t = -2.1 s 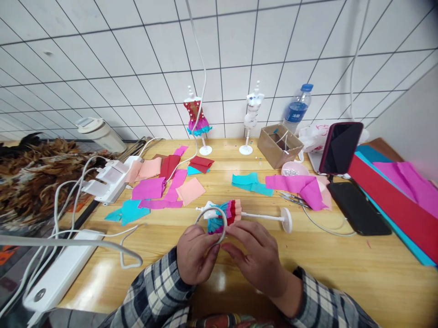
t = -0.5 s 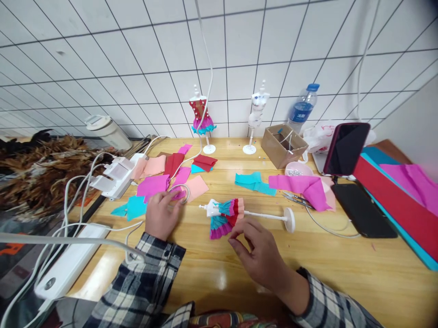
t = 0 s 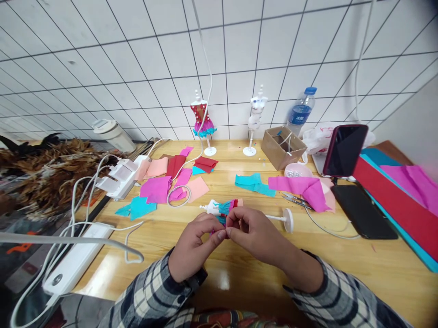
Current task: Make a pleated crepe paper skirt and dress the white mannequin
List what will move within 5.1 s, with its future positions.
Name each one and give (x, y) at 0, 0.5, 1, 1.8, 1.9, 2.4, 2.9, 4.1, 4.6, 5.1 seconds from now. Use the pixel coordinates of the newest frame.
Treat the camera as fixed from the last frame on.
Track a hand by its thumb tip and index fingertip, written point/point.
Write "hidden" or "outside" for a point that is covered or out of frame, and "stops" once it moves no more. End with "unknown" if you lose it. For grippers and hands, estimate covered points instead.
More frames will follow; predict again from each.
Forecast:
small piece of double-sided tape: (225, 228) (220, 212) (224, 215) (220, 216) (221, 216) (220, 217) (230, 213) (213, 206) hidden hidden
left hand: (229, 232)/(227, 242) (215, 222)/(225, 216) (224, 225)/(231, 220) (220, 222)/(230, 218) (222, 223)/(231, 218) (222, 224)/(230, 218) (226, 218)/(235, 213) (209, 204)/(218, 203) (214, 218)/(224, 214) (221, 225)/(229, 228)
right hand: (229, 231)/(228, 233) (231, 223)/(223, 218) (228, 217)/(224, 220) (227, 224)/(218, 218) (228, 222)/(220, 218) (225, 225)/(219, 222) (238, 214)/(234, 216) (293, 136)/(289, 132) (234, 216)/(227, 209) (226, 220)/(222, 221)

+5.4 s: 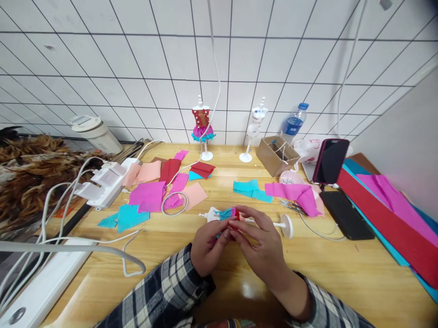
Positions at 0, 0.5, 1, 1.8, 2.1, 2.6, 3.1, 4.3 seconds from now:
left hand: (229, 232)/(240, 225) (224, 229)/(231, 213) (217, 221)/(220, 213) (218, 221)/(220, 214) (219, 219)/(219, 214) (217, 221)/(217, 217) stops
right hand: (235, 230)/(229, 226) (247, 227)/(244, 230) (224, 232)/(219, 223) (225, 233)/(221, 224) (232, 237)/(220, 223) stops

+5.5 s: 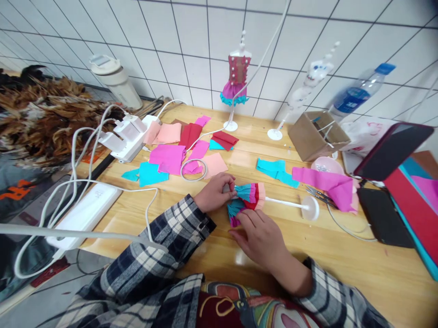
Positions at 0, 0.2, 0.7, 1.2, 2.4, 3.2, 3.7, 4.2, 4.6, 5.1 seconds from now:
white mannequin with pleated crepe paper skirt: (249, 193) (249, 195) (250, 193) (256, 194) (270, 192) (269, 198) (274, 203) (283, 213) (270, 196) (230, 179)
left hand: (234, 194)/(232, 192) (234, 193)/(233, 192) (230, 204)/(235, 183) (236, 204)/(238, 184) (257, 211)/(249, 180) (257, 220)/(253, 186) (259, 228)/(261, 189) (263, 241)/(288, 212) (247, 193)/(238, 155) (210, 133)/(206, 134)
right hand: (233, 229)/(237, 221) (238, 221)/(237, 217) (240, 219)/(239, 218) (243, 217)/(242, 218) (271, 209)/(269, 208) (269, 212)/(266, 210) (279, 214)/(269, 212) (281, 216)/(293, 222) (315, 215)/(337, 210) (260, 200)/(244, 200)

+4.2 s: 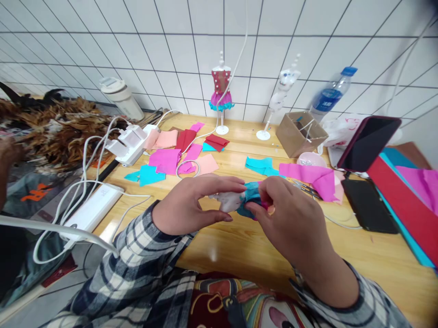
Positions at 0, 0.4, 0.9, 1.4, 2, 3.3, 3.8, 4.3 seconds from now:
white mannequin with pleated crepe paper skirt: (250, 194) (233, 177) (206, 168) (219, 147) (209, 165) (222, 164) (227, 178) (232, 190)
left hand: (233, 217)/(249, 190) (211, 173)/(208, 146) (179, 129)/(184, 132) (178, 128)/(189, 105) (212, 146)/(199, 119) (217, 160)/(187, 146) unknown
right hand: (252, 199)/(260, 201) (268, 189)/(281, 183) (236, 187)/(225, 190) (243, 183)/(240, 198) (238, 194)/(233, 209) (228, 190)/(235, 186) (276, 168)/(273, 172) (255, 167)/(243, 165)

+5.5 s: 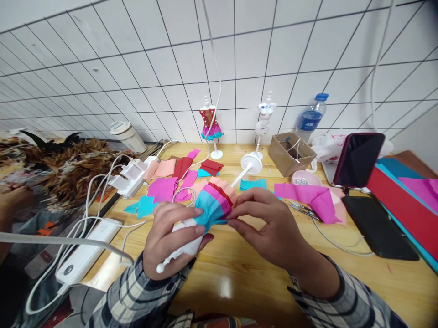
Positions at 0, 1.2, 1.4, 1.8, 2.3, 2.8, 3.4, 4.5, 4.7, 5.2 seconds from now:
white mannequin with pleated crepe paper skirt: (212, 205) (207, 215) (208, 213) (223, 218) (236, 215) (238, 212) (232, 212) stops
thin white tape roll: (184, 197) (184, 197) (184, 197) (184, 197) (186, 196) (173, 188) (220, 189) (217, 198) (218, 196) (225, 194)
left hand: (209, 233)/(201, 232) (207, 239)/(193, 246) (207, 238)/(194, 239) (215, 242)/(204, 220) (188, 206)/(187, 200) (177, 196)/(176, 194) (221, 207)/(222, 203) (226, 210)/(226, 210) (225, 209)/(226, 206) (227, 207)/(231, 206)
right hand: (231, 220)/(229, 220) (221, 233)/(222, 203) (227, 225)/(228, 198) (254, 217)/(243, 206) (267, 217)/(254, 212) (263, 213)/(256, 209) (248, 212)/(248, 204) (232, 211)/(221, 202) (235, 211)/(225, 207) (239, 205)/(230, 205)

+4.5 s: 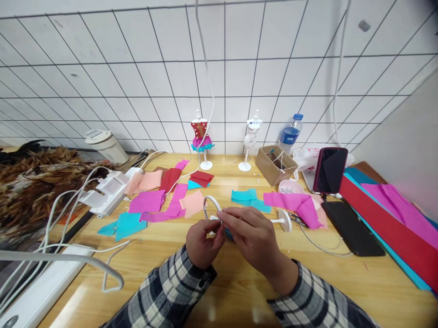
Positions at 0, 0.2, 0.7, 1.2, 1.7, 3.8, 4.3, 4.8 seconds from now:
thin white tape roll: (213, 211) (214, 210) (221, 208) (183, 196) (180, 200) stops
small piece of double-sided tape: hidden hidden hidden (249, 206) (224, 225) (219, 209) (223, 215) (219, 223)
left hand: (221, 224)/(221, 223) (221, 223)/(221, 220) (222, 220)/(226, 219) (185, 200)/(185, 201) (224, 226)/(224, 227) (216, 224)/(224, 210) (219, 232)/(227, 219) (216, 226)/(223, 228)
right hand: (229, 225)/(218, 216) (232, 224)/(222, 221) (235, 218)/(227, 219) (244, 206)/(241, 209) (230, 223)/(228, 224) (217, 271)/(205, 262) (228, 220)/(223, 222) (225, 223)/(221, 227)

